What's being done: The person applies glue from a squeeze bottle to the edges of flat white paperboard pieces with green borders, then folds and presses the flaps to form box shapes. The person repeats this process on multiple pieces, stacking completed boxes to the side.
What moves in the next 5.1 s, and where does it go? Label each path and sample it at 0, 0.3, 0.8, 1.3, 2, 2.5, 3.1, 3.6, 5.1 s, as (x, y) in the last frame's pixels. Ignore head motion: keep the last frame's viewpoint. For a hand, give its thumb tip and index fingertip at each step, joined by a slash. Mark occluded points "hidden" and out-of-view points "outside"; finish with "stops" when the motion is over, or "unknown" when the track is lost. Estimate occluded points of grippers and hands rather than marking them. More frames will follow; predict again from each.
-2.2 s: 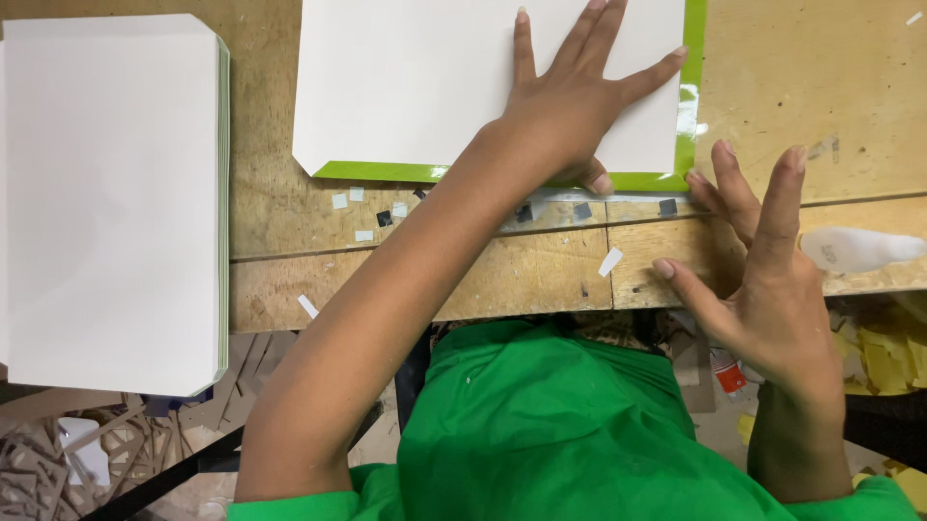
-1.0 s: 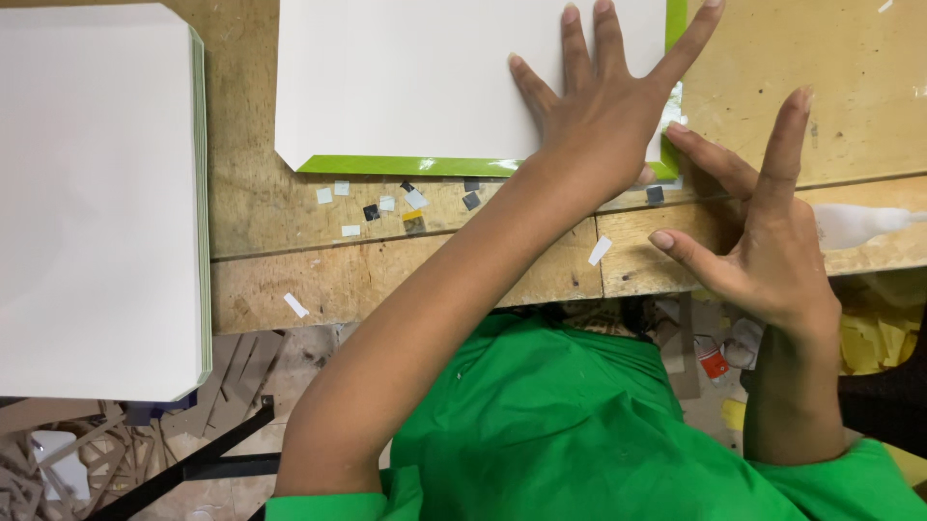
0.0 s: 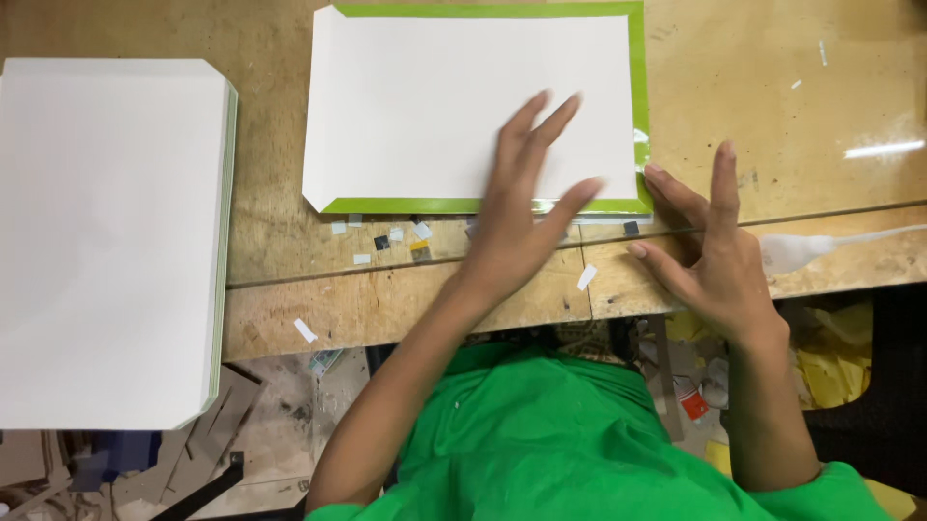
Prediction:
white paperboard with green border: (478, 109) (483, 122) (440, 254) (470, 222) (471, 212) (506, 136) (506, 159) (500, 164) (510, 161)
white glue squeeze bottle: (797, 252) (797, 252) (790, 258) (783, 271) (657, 307) (645, 269) (577, 309) (559, 298) (692, 294)
left hand: (606, 191)/(557, 86) (405, 264)/(371, 200) (507, 405)/(486, 280) (558, 267)/(584, 193) (427, 316)/(388, 263) (442, 255)/(444, 232) (446, 281)/(454, 261) stops
right hand: (635, 248)/(735, 149) (702, 306)/(748, 261) (749, 254)/(868, 256) (769, 270)/(796, 244) (668, 322)/(675, 290) (654, 283)/(664, 254) (568, 303)/(588, 294) (547, 288)/(572, 285) (688, 279)/(710, 281)

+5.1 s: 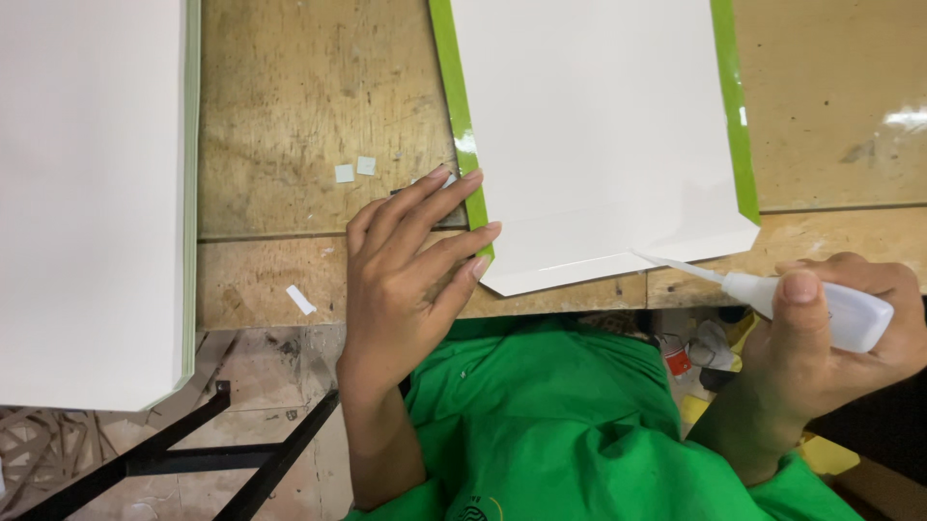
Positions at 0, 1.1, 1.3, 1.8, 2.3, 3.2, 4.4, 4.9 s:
white paperboard with green border: (594, 101) (598, 83) (594, 73) (594, 56) (610, 33) (584, 30) (589, 55) (578, 36)
white glue squeeze bottle: (811, 305) outside outside (877, 245) (858, 235) stops
left hand: (485, 252)/(502, 236) (630, 317)/(602, 241) (633, 293)/(633, 209) (627, 245)/(647, 174) (635, 231)/(651, 147) (612, 223)/(623, 155) (599, 151)/(588, 64) (516, 196)/(511, 113)
right hand: (799, 280)/(811, 280) (926, 276)/outside outside (855, 230)/outside (771, 276)/(781, 237) (638, 202)/(640, 125) (594, 167)/(602, 75) (587, 199)/(577, 96)

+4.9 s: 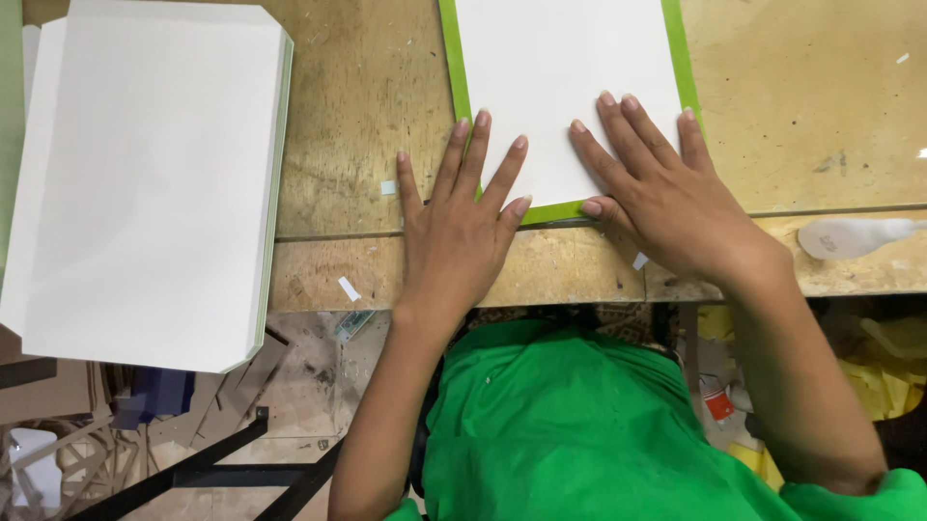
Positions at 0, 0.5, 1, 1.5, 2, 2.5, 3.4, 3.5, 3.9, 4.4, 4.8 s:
white paperboard with green border: (571, 75) (567, 98) (570, 102) (572, 101) (567, 91) (558, 95) (569, 121) (571, 125) (569, 127) (571, 111) (580, 78)
left hand: (528, 201)/(522, 136) (526, 200)/(518, 137) (521, 200)/(520, 139) (518, 199)/(516, 137) (519, 199)/(510, 137) (487, 233)/(471, 171) (479, 231)/(465, 156) (481, 230)/(463, 155) (476, 230)/(457, 151) (493, 236)/(453, 143) (539, 228)/(493, 129)
right hand: (586, 202)/(574, 121) (564, 209)/(527, 138) (570, 211)/(543, 144) (620, 194)/(588, 133) (543, 208)/(513, 144) (564, 221)/(503, 155) (479, 215)/(459, 118) (472, 206)/(456, 115) (467, 205)/(417, 117) (502, 176)/(473, 86) (680, 188)/(683, 132)

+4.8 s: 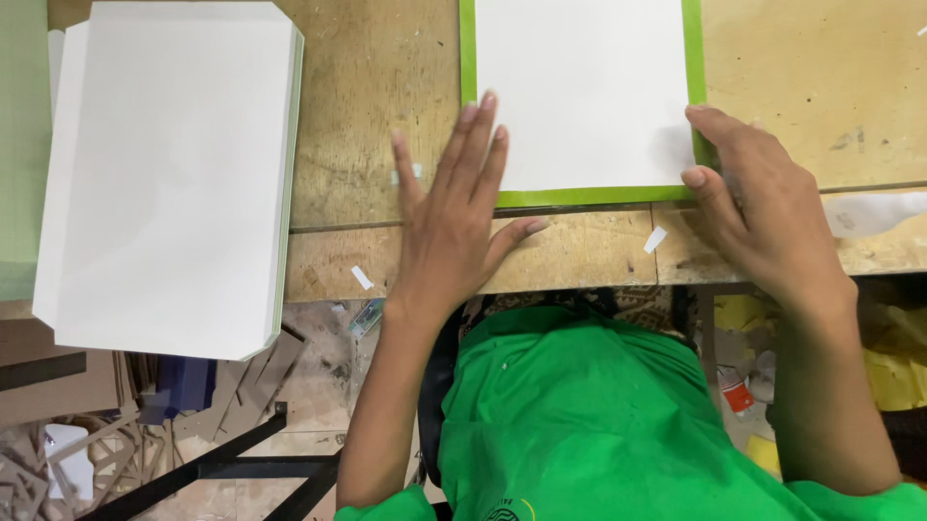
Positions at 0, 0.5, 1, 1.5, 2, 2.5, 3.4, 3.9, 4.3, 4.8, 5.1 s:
white paperboard with green border: (582, 64) (589, 81) (581, 102) (577, 100) (576, 105) (574, 106) (587, 56) (578, 57) (568, 37) (569, 33) (578, 28)
left hand: (545, 216)/(497, 119) (577, 180)/(579, 87) (605, 199)/(653, 91) (638, 198)/(677, 89) (673, 194)/(679, 85) (674, 192)/(691, 81) (635, 215)/(661, 166) (686, 222)/(687, 189) (690, 226)/(686, 181) (702, 222)/(702, 186) (696, 239)/(687, 188)
right hand: (686, 170)/(688, 114) (700, 184)/(686, 129) (659, 243)/(671, 142) (673, 208)/(680, 126) (664, 209)/(693, 126) (666, 206)/(699, 124) (661, 219)/(710, 117) (726, 186)/(755, 140) (733, 184)/(781, 128) stops

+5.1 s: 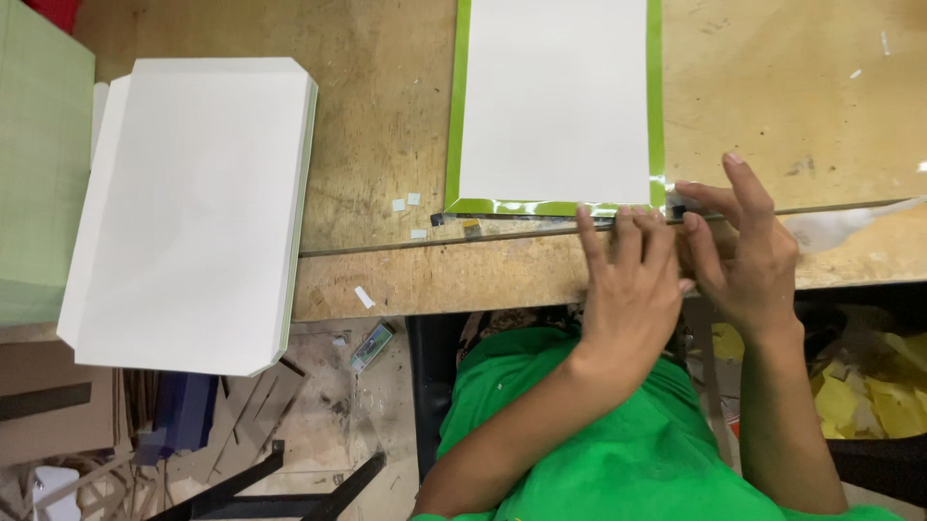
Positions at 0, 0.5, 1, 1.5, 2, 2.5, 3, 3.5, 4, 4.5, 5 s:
white paperboard with green border: (556, 80) (563, 79) (563, 92) (566, 109) (566, 106) (572, 102) (570, 102) (563, 92) (555, 83) (560, 122) (566, 129)
left hand: (672, 261)/(660, 214) (619, 305)/(594, 216) (533, 275)/(488, 213) (550, 294)/(494, 218) (560, 298)/(511, 219) (594, 314)/(545, 213) (600, 321)/(580, 225) (589, 297)/(552, 213) (470, 210)/(440, 186) (479, 268)/(465, 252) (484, 260)/(461, 242)
right hand: (694, 209)/(733, 159) (690, 218)/(726, 166) (635, 257)/(633, 221) (619, 250)/(637, 203) (633, 240)/(628, 207) (631, 247)/(617, 210) (610, 249)/(589, 209) (597, 256)/(566, 215) (640, 237)/(661, 183) (670, 292)/(694, 215) (681, 274)/(683, 252)

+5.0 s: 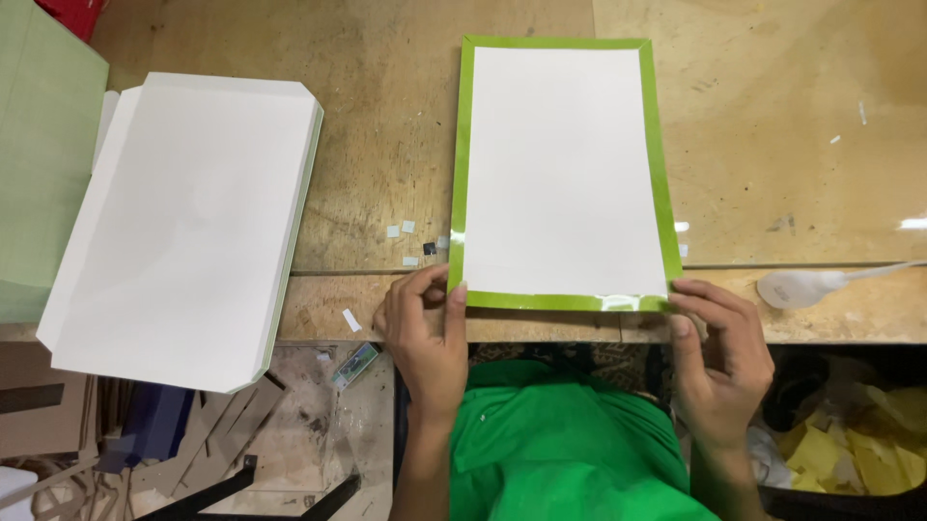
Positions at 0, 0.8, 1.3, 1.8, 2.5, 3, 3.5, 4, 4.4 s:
white paperboard with green border: (561, 171) (613, 104) (580, 122) (599, 115) (594, 120) (589, 123) (588, 125) (590, 124) (584, 119)
white glue squeeze bottle: (801, 287) (801, 287) (801, 287) (793, 289) (703, 281) (694, 270) (692, 267) (734, 272) (773, 287)
left hand: (473, 290)/(452, 271) (485, 271)/(487, 261) (491, 277)/(492, 278) (486, 277)/(488, 258) (490, 279)/(490, 270) (490, 280)/(488, 271) (489, 279)/(487, 267) (489, 281)/(486, 274) (487, 281)/(482, 275)
right hand: (664, 319)/(667, 297) (671, 255)/(708, 236) (839, 331)/outside (772, 290)/(813, 287) (688, 260)/(698, 261) (674, 246)/(687, 254) (672, 243)/(685, 252) (713, 240)/(719, 255) (803, 289)/(803, 276)

